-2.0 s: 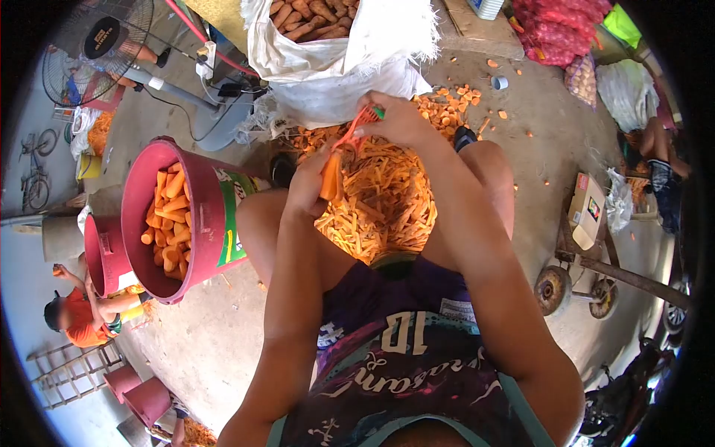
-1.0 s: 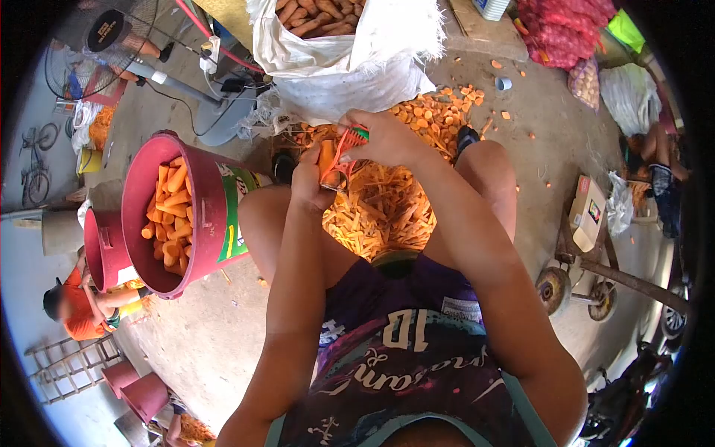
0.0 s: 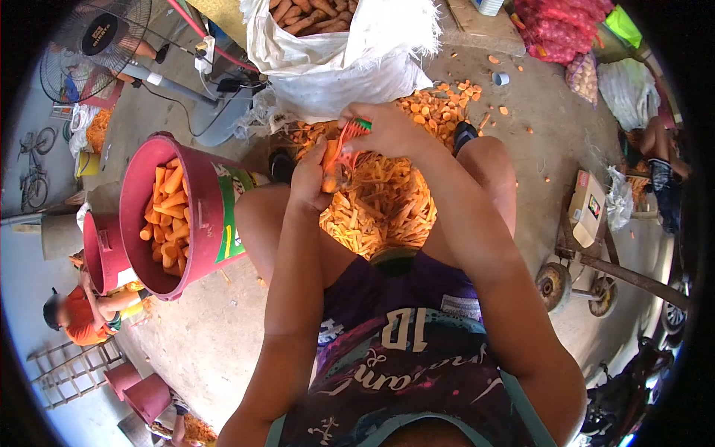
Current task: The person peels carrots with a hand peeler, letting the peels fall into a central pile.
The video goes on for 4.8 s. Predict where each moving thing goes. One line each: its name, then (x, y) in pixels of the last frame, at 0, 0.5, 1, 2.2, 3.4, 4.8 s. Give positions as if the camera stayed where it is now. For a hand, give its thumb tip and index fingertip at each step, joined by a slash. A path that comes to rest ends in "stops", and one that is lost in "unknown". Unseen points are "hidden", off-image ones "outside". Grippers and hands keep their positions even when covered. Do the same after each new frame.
orange-red hand peeler: (346, 143) (341, 152) (358, 113) hidden (354, 131) (381, 65)
green-handled knife: (363, 124) (358, 132) (386, 99) (328, 131) (382, 104) (412, 74)
short carrot: (331, 165) (323, 165) (321, 167) (316, 140) hidden hidden
left hand: (319, 139)/(338, 134) (313, 138)/(331, 135) (311, 140)/(329, 139) (294, 123)/(306, 117) (281, 106)/(300, 86) (323, 22)/(315, 18)
right hand: (348, 149)/(346, 124) (343, 158)/(341, 130) (363, 118)/(370, 98) (315, 163)/(329, 129) (365, 119)/(366, 102) (413, 77)/(413, 70)

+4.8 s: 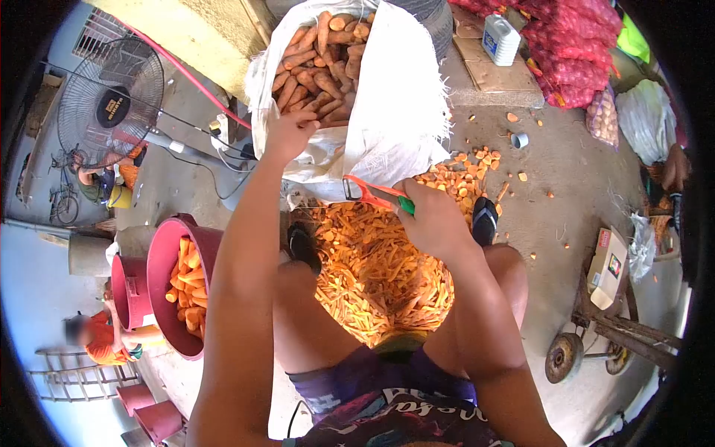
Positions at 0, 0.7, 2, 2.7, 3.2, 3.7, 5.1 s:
orange-red hand peeler: (370, 194) (370, 165) (349, 256) (354, 272) (344, 274) (345, 262) (341, 250)
green-handled knife: (402, 202) (398, 173) (354, 244) (377, 251) (362, 254) (365, 249) (367, 246)
long thick carrot: hidden hidden (322, 259) (321, 264) (332, 275) (317, 274) (318, 277)
left hand: (319, 124)/(312, 116) (328, 111)/(323, 100) (330, 263)/(322, 253) (308, 252)/(309, 230) (319, 256)/(335, 246) (307, 261)/(319, 248) (303, 257)/(319, 256)
right hand: (403, 207)/(404, 196) (396, 178)/(398, 166) (357, 253)/(358, 241) (360, 280)/(358, 252) (345, 283)/(346, 253) (344, 270)/(353, 242) (343, 257)/(349, 234)

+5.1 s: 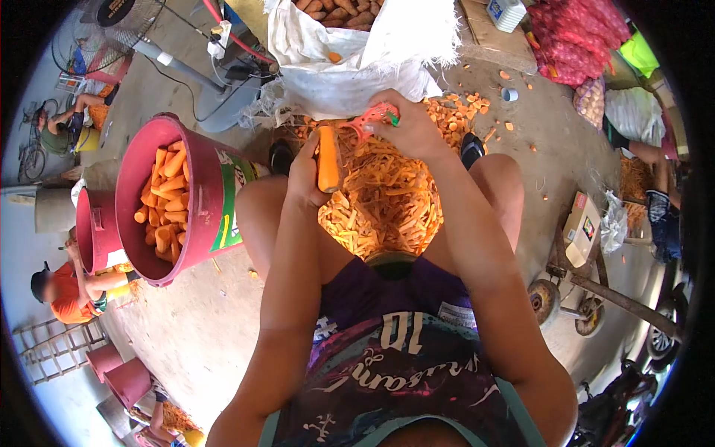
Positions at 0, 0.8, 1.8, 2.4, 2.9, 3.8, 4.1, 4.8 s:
orange-red hand peeler: (365, 121) (374, 114) (353, 153) (349, 157) (356, 142) (357, 154) (375, 113) (373, 117)
green-handled knife: (393, 118) (405, 103) (377, 132) (373, 140) (384, 129) (379, 135) (410, 104) (405, 106)
left hand: (315, 134)/(333, 134) (329, 140)/(349, 138) (322, 136)/(344, 133) (317, 135)/(339, 132) (316, 138)/(335, 137) (325, 137)/(348, 138) (323, 143)/(342, 146) (326, 145)/(345, 147)
right hand: (368, 127)/(375, 106) (375, 116)/(379, 102) (356, 151)/(353, 133) (352, 159)/(347, 140) (360, 141)/(360, 122) (360, 153)/(359, 134) (381, 115)/(385, 99) (377, 122)/(384, 100)

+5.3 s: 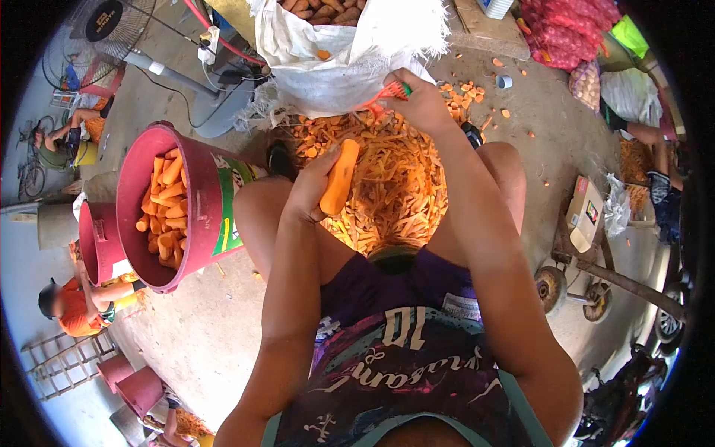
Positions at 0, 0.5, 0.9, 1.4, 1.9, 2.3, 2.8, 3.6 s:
orange-red hand peeler: (378, 101) (382, 106) (366, 141) (359, 162) (403, 137) (410, 148) (398, 122) (406, 125)
green-handled knife: (406, 89) (399, 93) (377, 122) (360, 143) (400, 112) (400, 135) (389, 115) (397, 113)
long thick carrot: (340, 177) (341, 173) (337, 169) (341, 148) (202, 165) hidden hidden hidden
left hand: (331, 143)/(349, 145) (331, 144)/(348, 148) (319, 136)/(352, 146) (357, 149)/(342, 143) (221, 168)/(198, 157) (247, 109)/(241, 95) (356, 13)/(347, 6) (351, 3)/outside
right hand: (376, 108)/(384, 86) (383, 114)/(389, 94) (375, 130)/(369, 115) (365, 151)/(359, 136) (413, 124)/(402, 117) (425, 139)/(408, 136) (409, 119)/(398, 115) (414, 118)/(407, 117)

